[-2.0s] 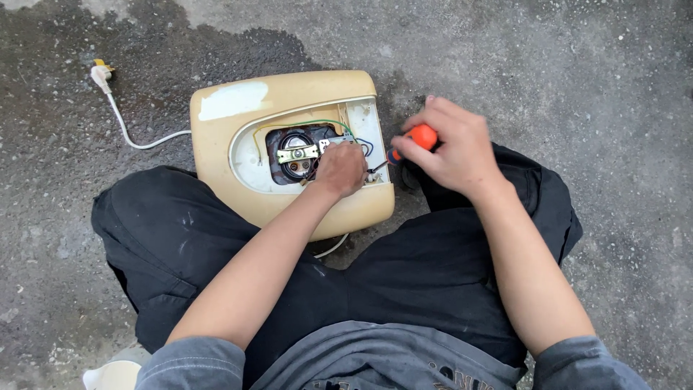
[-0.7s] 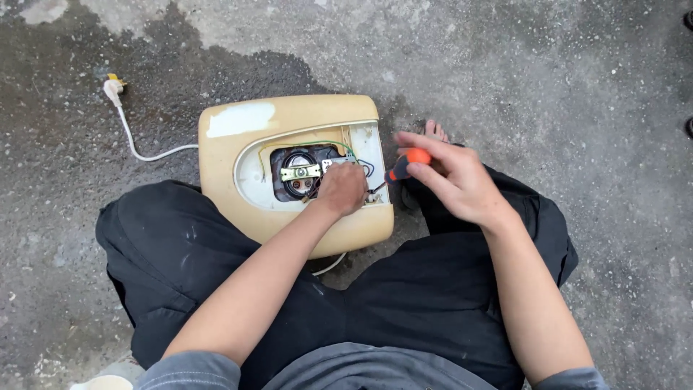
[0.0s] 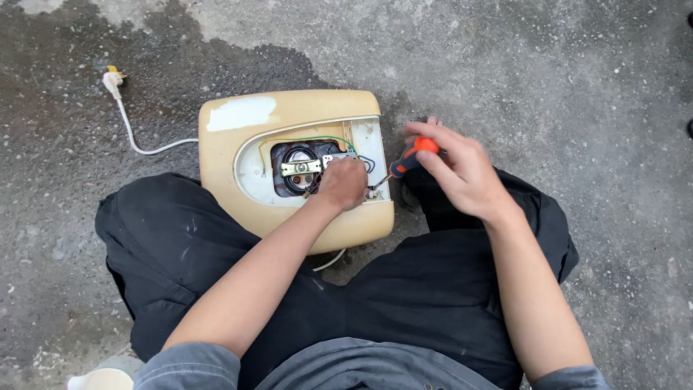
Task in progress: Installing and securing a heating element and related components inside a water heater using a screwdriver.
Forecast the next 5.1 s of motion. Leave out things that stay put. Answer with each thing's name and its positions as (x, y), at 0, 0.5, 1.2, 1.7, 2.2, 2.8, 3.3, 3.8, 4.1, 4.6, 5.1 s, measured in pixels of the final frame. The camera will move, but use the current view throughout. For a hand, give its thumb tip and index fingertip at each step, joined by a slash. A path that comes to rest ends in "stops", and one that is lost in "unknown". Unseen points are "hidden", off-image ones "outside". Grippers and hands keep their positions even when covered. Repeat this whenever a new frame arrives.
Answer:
orange and dark blue screwdriver: (405, 164) (398, 174) (399, 175) (404, 170) (404, 173) (401, 167) (405, 171) (404, 169) (401, 167) (399, 171) (419, 149)
right hand: (422, 152)/(406, 128) (403, 172)/(397, 170) (388, 165)/(394, 176) (418, 173)/(416, 144) (395, 163)/(396, 172) (415, 171)/(416, 144) (407, 156)/(404, 163) (398, 167)/(413, 150) (387, 152)/(394, 155) (405, 181)/(399, 149) (397, 142)/(432, 146)

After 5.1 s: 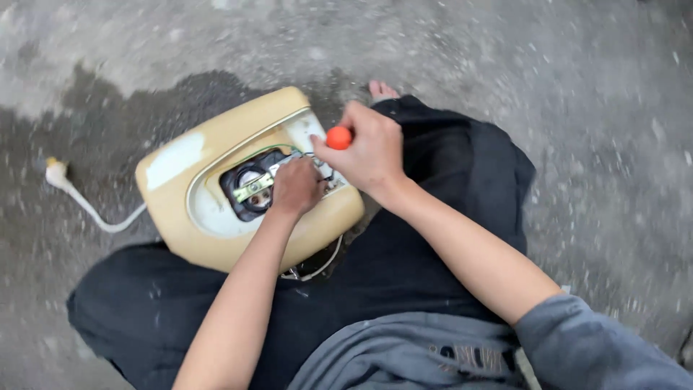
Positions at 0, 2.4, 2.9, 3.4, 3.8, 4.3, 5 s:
orange and dark blue screwdriver: (337, 143) hidden hidden (158, 298) (231, 145) (217, 148) (227, 151)
right hand: (313, 144)/(348, 136) (441, 246)/(443, 245) (442, 241)/(441, 239) (537, 204)/(534, 203) (362, 165)/(355, 162) (319, 179)/(317, 179) (321, 180)/(322, 178)

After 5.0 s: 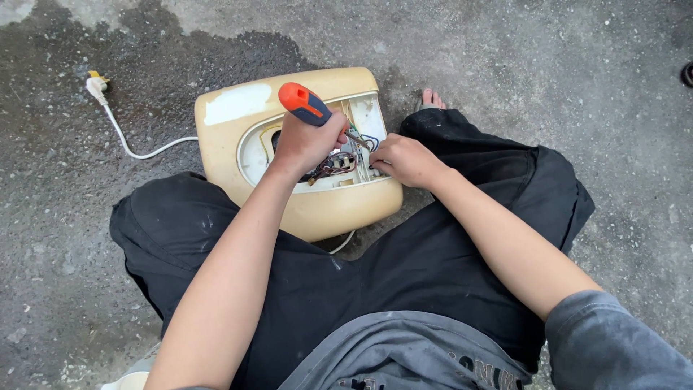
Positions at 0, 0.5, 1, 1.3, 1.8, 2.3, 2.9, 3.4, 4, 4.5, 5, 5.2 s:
orange and dark blue screwdriver: (317, 114) (319, 117) (341, 139) (349, 143) (350, 143) (382, 145) (400, 144) (400, 144) (407, 142) (410, 142) (388, 129) (397, 141)
left hand: (338, 123)/(345, 135) (339, 126)/(346, 136) (354, 141)/(353, 152) (363, 145)/(355, 153) (367, 144)/(355, 157) (396, 157)/(368, 159) (401, 161)/(390, 141) (403, 160)/(412, 130) (410, 161)/(411, 128) (412, 158)/(405, 132) (399, 154)/(391, 113) (400, 163)/(394, 132)
right hand: (375, 164)/(375, 162) (370, 173)/(370, 166) (371, 170)/(364, 164) (373, 170)/(366, 165) (374, 170)/(366, 164) (393, 161)/(378, 142) (387, 144)/(408, 122) (401, 149)/(397, 125) (395, 140)/(416, 119) (395, 139)/(413, 115) (389, 142)/(413, 120) (398, 150)/(399, 115)

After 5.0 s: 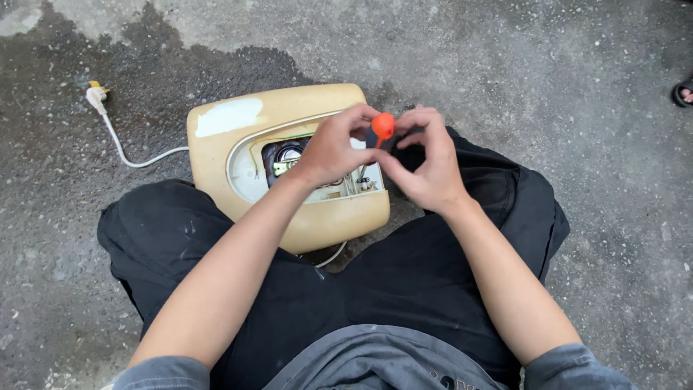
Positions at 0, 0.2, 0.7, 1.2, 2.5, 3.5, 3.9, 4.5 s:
orange and dark blue screwdriver: (378, 139) (386, 150) (401, 156) (391, 153) (384, 159) (394, 156) (395, 160) (397, 161)
left hand: (389, 164)/(382, 124) (389, 172)/(384, 141) (396, 179)/(396, 147) (396, 173)/(395, 143) (394, 179)/(396, 142) (391, 172)/(381, 158) (398, 176)/(387, 157) (397, 185)/(391, 158)
right hand: (378, 151)/(401, 131) (386, 159)/(389, 126) (383, 153)/(393, 135) (387, 159)/(404, 133) (395, 161)/(395, 133) (388, 164)/(392, 141) (387, 165)/(394, 132) (393, 169)/(401, 140)

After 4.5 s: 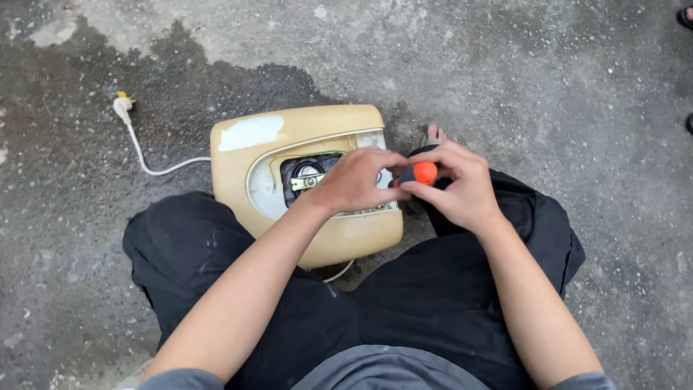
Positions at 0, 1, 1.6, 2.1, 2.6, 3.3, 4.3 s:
orange and dark blue screwdriver: (409, 177) (404, 175) (397, 172) stops
left hand: (409, 201)/(403, 174) (404, 195)/(403, 171) (400, 192)/(396, 172) (398, 193)/(407, 155) (401, 191)/(385, 176) (389, 197)/(386, 179) (385, 193)/(375, 180)
right hand: (405, 184)/(414, 157) (388, 179)/(412, 155) (391, 182)/(396, 148) (391, 179)/(407, 150) (387, 174)/(413, 156) (387, 183)/(399, 160) (382, 179)/(411, 161)

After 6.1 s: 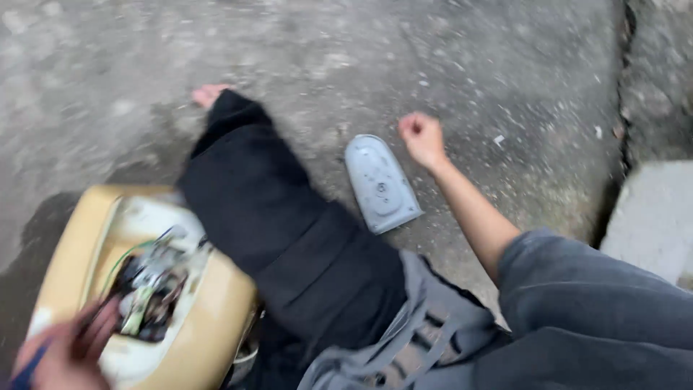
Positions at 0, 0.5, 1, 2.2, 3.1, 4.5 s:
orange and dark blue screwdriver: (43, 355) hidden hidden outside (37, 360) (102, 346)
right hand: (405, 129)/(401, 129) (397, 187)/(401, 184) (400, 177)/(401, 176) (199, 280)/(196, 279) (201, 286)/(194, 283) (181, 290)/(184, 286)

